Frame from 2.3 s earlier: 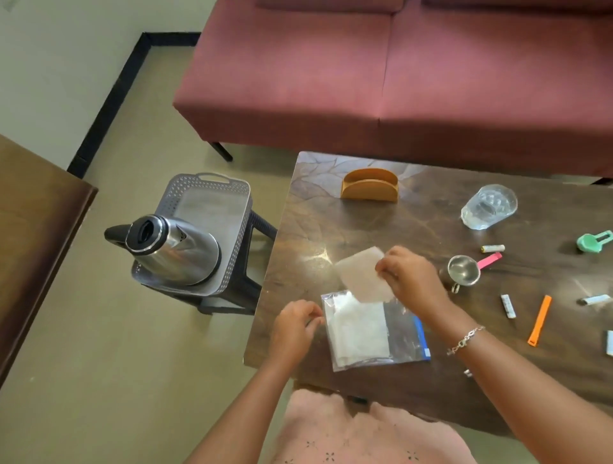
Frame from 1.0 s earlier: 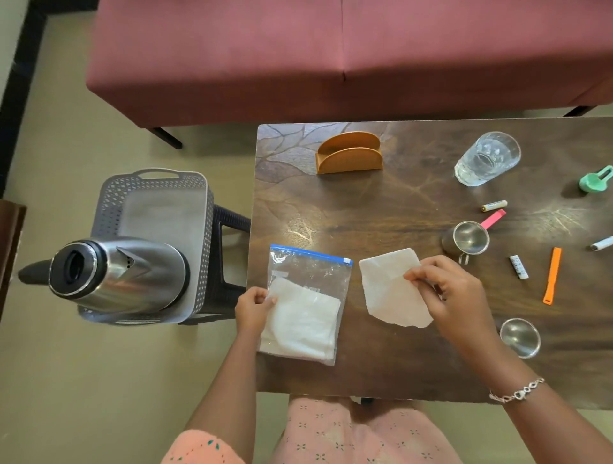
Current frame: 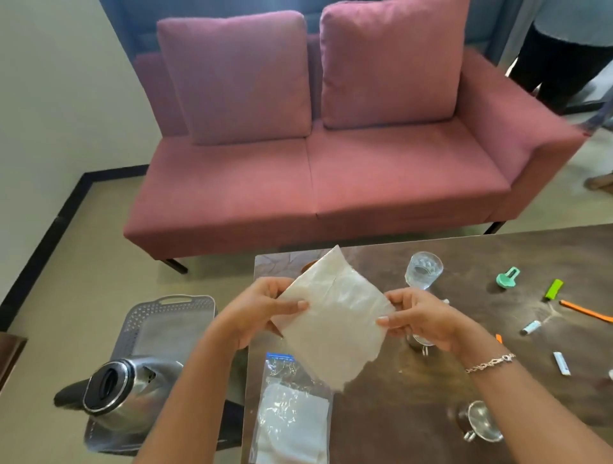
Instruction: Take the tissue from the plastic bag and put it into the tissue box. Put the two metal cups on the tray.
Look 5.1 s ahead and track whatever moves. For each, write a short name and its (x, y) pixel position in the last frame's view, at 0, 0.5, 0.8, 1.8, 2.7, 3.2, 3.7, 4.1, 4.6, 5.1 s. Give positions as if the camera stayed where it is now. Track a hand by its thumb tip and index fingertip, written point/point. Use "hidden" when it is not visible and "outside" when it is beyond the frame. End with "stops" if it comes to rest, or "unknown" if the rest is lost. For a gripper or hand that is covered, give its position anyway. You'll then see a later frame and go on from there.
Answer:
white paper tissue: (333, 319) (331, 297) (328, 296) (348, 292) (323, 257) (323, 269) (324, 276) (326, 270) stops
left hand: (309, 307)/(312, 299) (288, 288)/(275, 281) (290, 302)/(293, 284) (323, 313)/(325, 309) (308, 261)/(311, 259) (307, 267)/(310, 265) (304, 274)/(311, 269) (302, 285)/(301, 272) (338, 342)/(337, 333) (417, 359)/(415, 360)
right hand: (377, 326)/(366, 313) (378, 289)/(376, 287) (375, 282)/(374, 273) (391, 271)/(378, 284) (337, 254)/(337, 253) (340, 263)/(335, 259) (347, 267)/(334, 264) (364, 267)/(352, 261) (448, 304)/(439, 299) (502, 395)/(496, 391)

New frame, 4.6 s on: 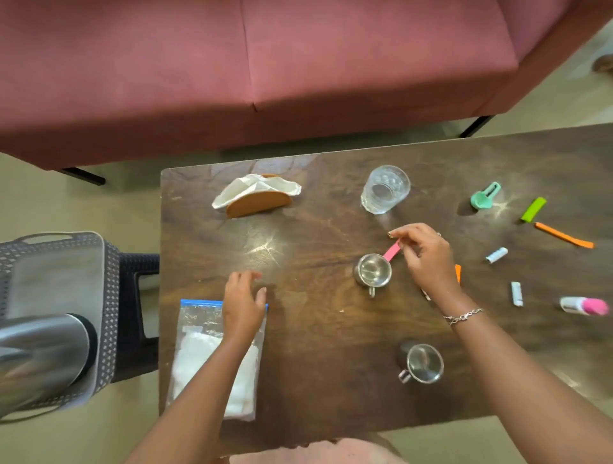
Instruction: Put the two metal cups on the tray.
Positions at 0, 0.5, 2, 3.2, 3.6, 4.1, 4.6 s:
small steel cup with handle: (374, 271) (374, 271) (329, 274) outside outside outside (22, 265)
small steel cup with handle: (422, 363) (422, 363) (394, 316) (56, 330) (6, 283) (41, 264) (55, 262)
left hand: (265, 292)/(265, 281) (361, 306)/(358, 308) (328, 300)/(332, 301) outside outside outside (19, 288)/(29, 288)
right hand: (408, 246)/(397, 239) (450, 342)/(444, 339) (384, 342)/(387, 349) (59, 352)/(55, 367) (18, 308)/(7, 320) (47, 289)/(37, 292) (57, 286)/(51, 286)

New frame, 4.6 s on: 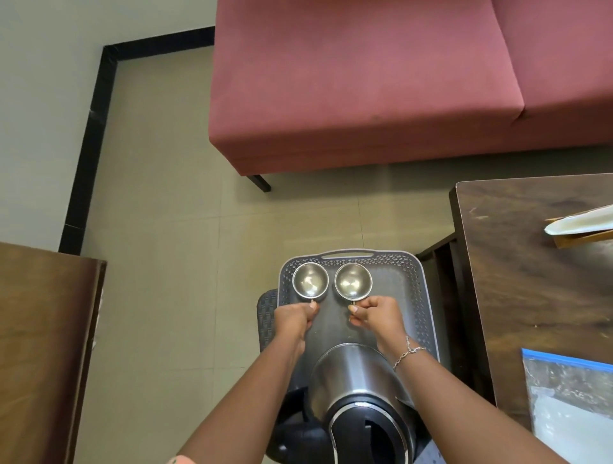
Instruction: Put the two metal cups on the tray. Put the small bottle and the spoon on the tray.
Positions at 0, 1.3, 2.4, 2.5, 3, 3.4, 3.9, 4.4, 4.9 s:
left hand: (316, 308)/(315, 308) (317, 330)/(314, 321) outside outside outside outside outside outside outside
right hand: (349, 310)/(354, 311) (434, 327)/(432, 310) outside outside outside outside outside outside outside

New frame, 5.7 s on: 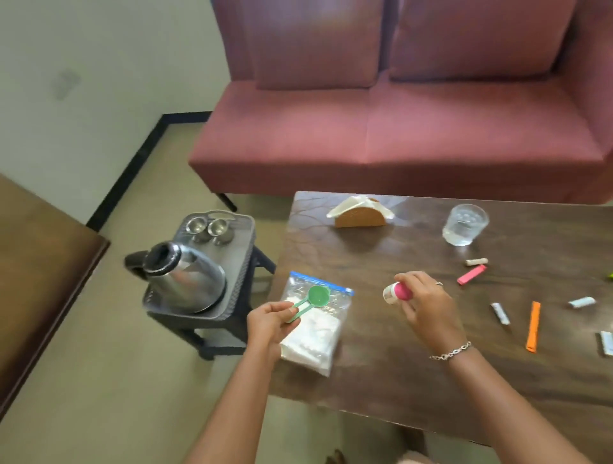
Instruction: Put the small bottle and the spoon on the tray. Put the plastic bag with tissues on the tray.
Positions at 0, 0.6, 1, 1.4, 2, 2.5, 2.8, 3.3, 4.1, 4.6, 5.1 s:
small white bottle with pink cap: (397, 293) (274, 264) (249, 243) (235, 233) stops
mint green plastic spoon: (312, 300) (235, 267) (195, 218) (191, 212) (199, 223) (222, 215) (225, 218) (246, 235) (248, 237) stops
left hand: (295, 313)/(292, 308) (214, 272)/(211, 266) (174, 216)/(178, 210) (176, 209)/(175, 203) (180, 224)/(178, 218) (204, 227)/(206, 223) (209, 234)/(212, 233) (194, 232)/(196, 227) (199, 229)/(199, 225) (244, 235)/(244, 235) (285, 277)/(284, 280)
right hand: (403, 303)/(397, 282) (279, 273)/(269, 257) (255, 250)/(246, 237) (240, 234)/(236, 229) (233, 233)/(232, 232) (193, 216)/(206, 222) (203, 218)/(212, 223) (238, 247)/(238, 245) (239, 245)/(246, 245) (283, 253)/(283, 250) (345, 303)/(351, 303)

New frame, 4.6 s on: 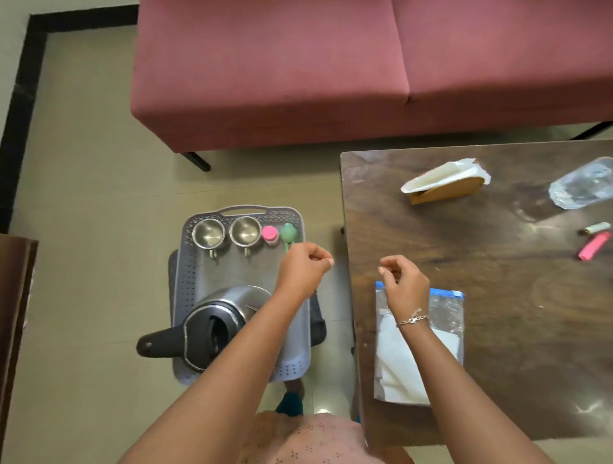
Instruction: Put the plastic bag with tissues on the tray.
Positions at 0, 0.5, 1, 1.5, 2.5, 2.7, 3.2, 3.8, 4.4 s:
clear zip bag of tissues: (420, 344) (420, 344) (422, 347) (419, 349) (499, 315) (526, 327) (547, 345) (595, 335) (515, 317)
left hand: (330, 261)/(334, 263) (398, 308)/(396, 311) (415, 315)/(414, 318) (421, 313)/(419, 313) (548, 307)/(546, 302) (563, 311)/(555, 300) (553, 324)/(547, 323) (470, 294)/(486, 301) (435, 273)/(483, 295)
right hand: (383, 271)/(381, 266) (465, 315)/(469, 311) (455, 314)/(461, 317) (461, 314)/(458, 299) (577, 315)/(574, 305) (593, 318)/(605, 321) outside outside (600, 309)/outside

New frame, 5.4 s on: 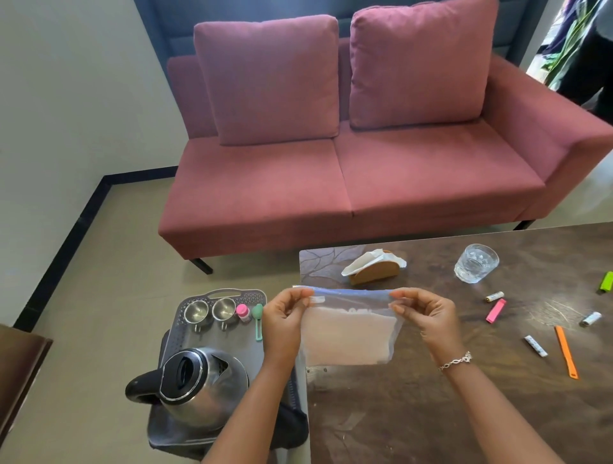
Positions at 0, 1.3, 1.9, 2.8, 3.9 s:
clear zip bag of tissues: (349, 327) (177, 310) (173, 321) (181, 321) (178, 326)
left hand: (305, 300)/(314, 295) (153, 321)/(155, 314) (156, 336)/(161, 331) (167, 336)/(173, 329) (169, 332)/(172, 332)
right hand: (393, 310)/(390, 296) (238, 308)/(231, 309) (225, 322)/(221, 322) (229, 322)/(223, 318) (241, 338)/(229, 321)

